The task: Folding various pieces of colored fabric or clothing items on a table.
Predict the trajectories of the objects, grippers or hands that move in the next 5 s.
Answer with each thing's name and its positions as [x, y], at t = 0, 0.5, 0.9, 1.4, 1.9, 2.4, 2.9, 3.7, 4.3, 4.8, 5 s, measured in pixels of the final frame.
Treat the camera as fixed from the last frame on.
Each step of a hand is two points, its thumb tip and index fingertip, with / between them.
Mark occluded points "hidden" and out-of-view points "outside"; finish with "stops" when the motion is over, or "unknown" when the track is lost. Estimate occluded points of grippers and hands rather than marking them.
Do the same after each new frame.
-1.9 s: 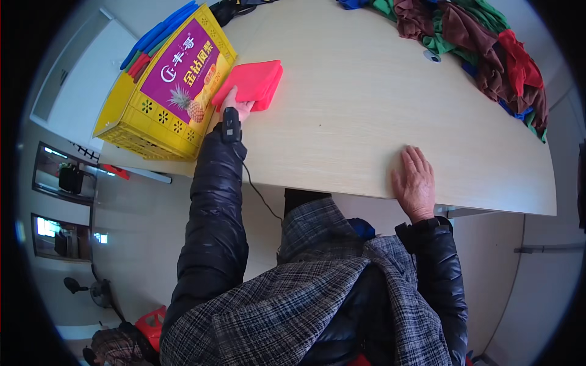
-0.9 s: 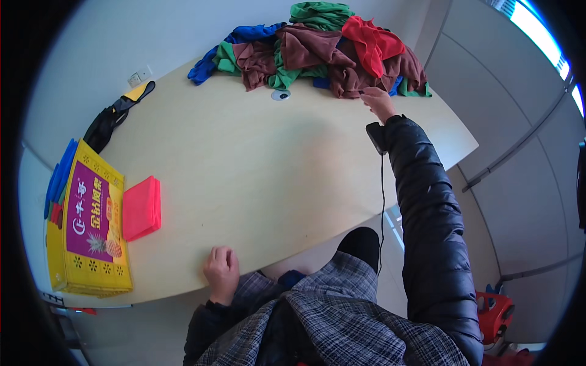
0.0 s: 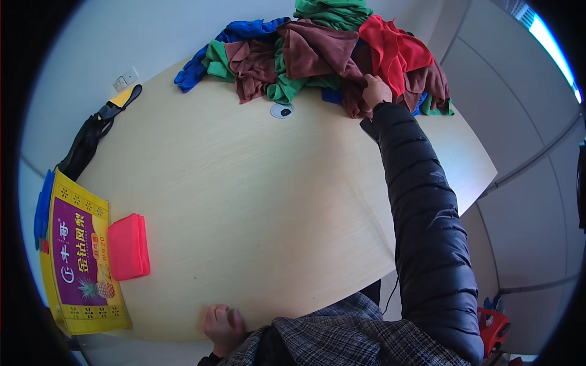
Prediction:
red cloth: [394, 52] [408, 110] [415, 141] [417, 142] [368, 308] [259, 361] [269, 313] [255, 343] outside outside outside
brown cloth: [328, 55] [359, 146] [398, 220] stops
left hand: [234, 312]/[226, 307] [233, 312]/[225, 308] [230, 309]/[224, 306] [233, 305]/[228, 305] [233, 307]/[227, 306] [219, 313]/[212, 299] [214, 264]/[202, 252] [179, 249]/[177, 243] [295, 307]/[291, 306] [301, 306]/[296, 306] [295, 309]/[288, 307]
right hand: [364, 87]/[365, 77] [418, 190]/[409, 182] [428, 170]/[433, 163] [432, 173]/[434, 171] [300, 234]/[297, 216] [287, 302]/[282, 292] [334, 236]/[340, 215] [313, 269]/[308, 261] [317, 287]/[309, 282] [312, 314]/[305, 304] [317, 311]/[311, 302]

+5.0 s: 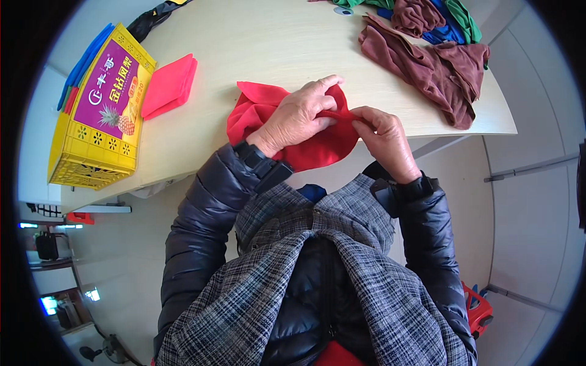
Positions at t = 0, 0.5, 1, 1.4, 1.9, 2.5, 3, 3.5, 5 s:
red cloth: [288, 126] [320, 119] [333, 96] [330, 99] [296, 16] [291, 109] [292, 111] [296, 113] [288, 78]
left hand: [335, 116]/[330, 109] [311, 106]/[303, 94] [264, 89]/[267, 77] [244, 97]/[248, 85] [178, 31]/[174, 23] [236, 148]/[233, 145] [238, 130]/[236, 126] [252, 176]/[252, 169] [183, 64]/[183, 64]
right hand: [355, 122]/[350, 115] [390, 78]/[380, 70] [415, 14]/[398, 5] [428, 21]/[414, 14] outside [383, 131]/[377, 125] [383, 132]/[377, 126] [382, 131]/[376, 125] [394, 68]/[386, 63]

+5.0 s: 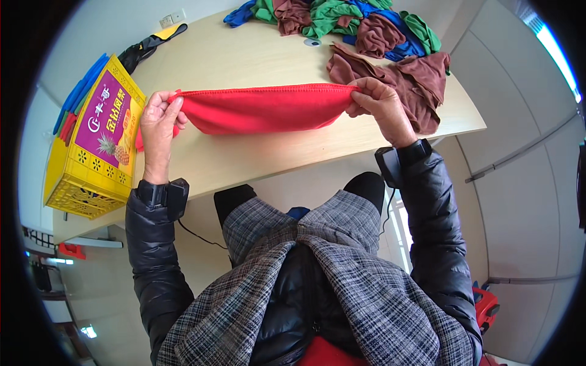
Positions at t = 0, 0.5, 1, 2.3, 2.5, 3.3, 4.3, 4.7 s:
red cloth: [267, 108] [259, 86] [267, 79] [265, 124] [267, 128] [274, 123] [277, 123] [272, 123]
left hand: [180, 98]/[179, 97] [152, 64]/[155, 63] [152, 49]/[156, 48] [213, 182]/[213, 176] [211, 183]/[212, 177] [300, 99]/[302, 90] [316, 102]/[317, 84] [308, 95]/[304, 76]
right hand: [354, 90]/[347, 87] [378, 39]/[368, 38] [377, 7]/[368, 8] [343, 148]/[340, 146] [343, 149]/[341, 147] [294, 153]/[295, 129] stops

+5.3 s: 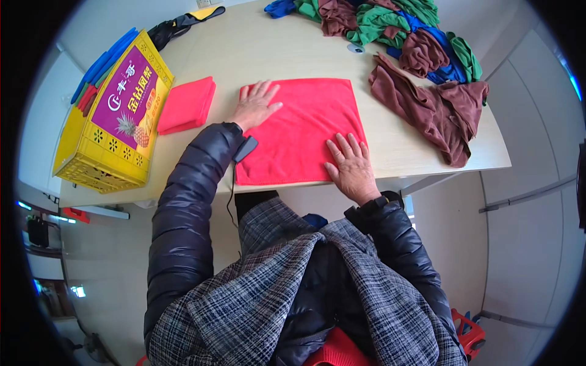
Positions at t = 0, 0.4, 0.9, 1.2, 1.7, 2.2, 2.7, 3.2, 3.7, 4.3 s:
left hand: [278, 101]/[273, 81] [261, 116]/[253, 97] [267, 129]/[261, 109] [265, 142]/[258, 121] [257, 170]/[251, 147] [317, 110]/[316, 95] [341, 103]/[342, 86] [355, 145]/[357, 124] [308, 115]/[306, 104] [272, 96]/[266, 83]

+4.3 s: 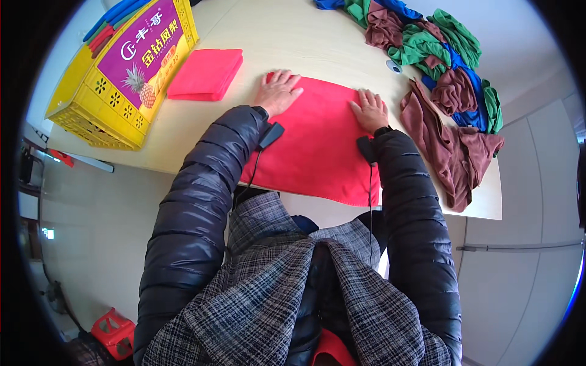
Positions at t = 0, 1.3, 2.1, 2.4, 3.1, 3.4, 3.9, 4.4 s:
red cloth: [316, 139] [319, 148] [315, 154] [312, 139] [312, 147] [312, 150] stops
left hand: [300, 91]/[297, 75] [255, 184]/[264, 160] [251, 148]/[247, 144] [262, 112]/[255, 113] [251, 136]/[244, 136] [248, 138]/[240, 136] [268, 147]/[264, 133] [266, 157]/[261, 141]

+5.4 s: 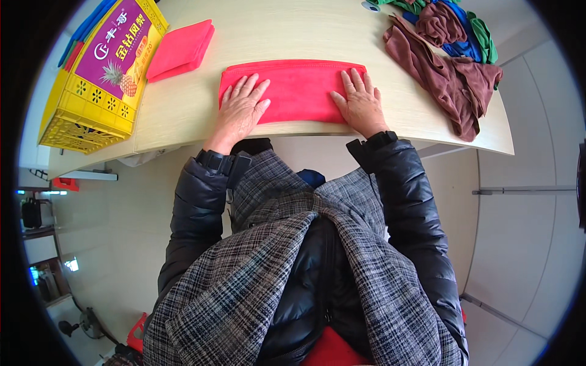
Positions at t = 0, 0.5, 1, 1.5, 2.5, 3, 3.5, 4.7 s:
red cloth: [297, 91] [296, 94] [295, 91] [297, 92] [297, 92] [297, 90] [297, 91] [284, 97]
left hand: [267, 101]/[265, 80] [316, 131]/[318, 111] [244, 130]/[241, 114] [268, 89]/[262, 69] [265, 102]/[258, 84] [259, 100]/[252, 82] [245, 89]/[227, 80] [217, 90]/[223, 83]

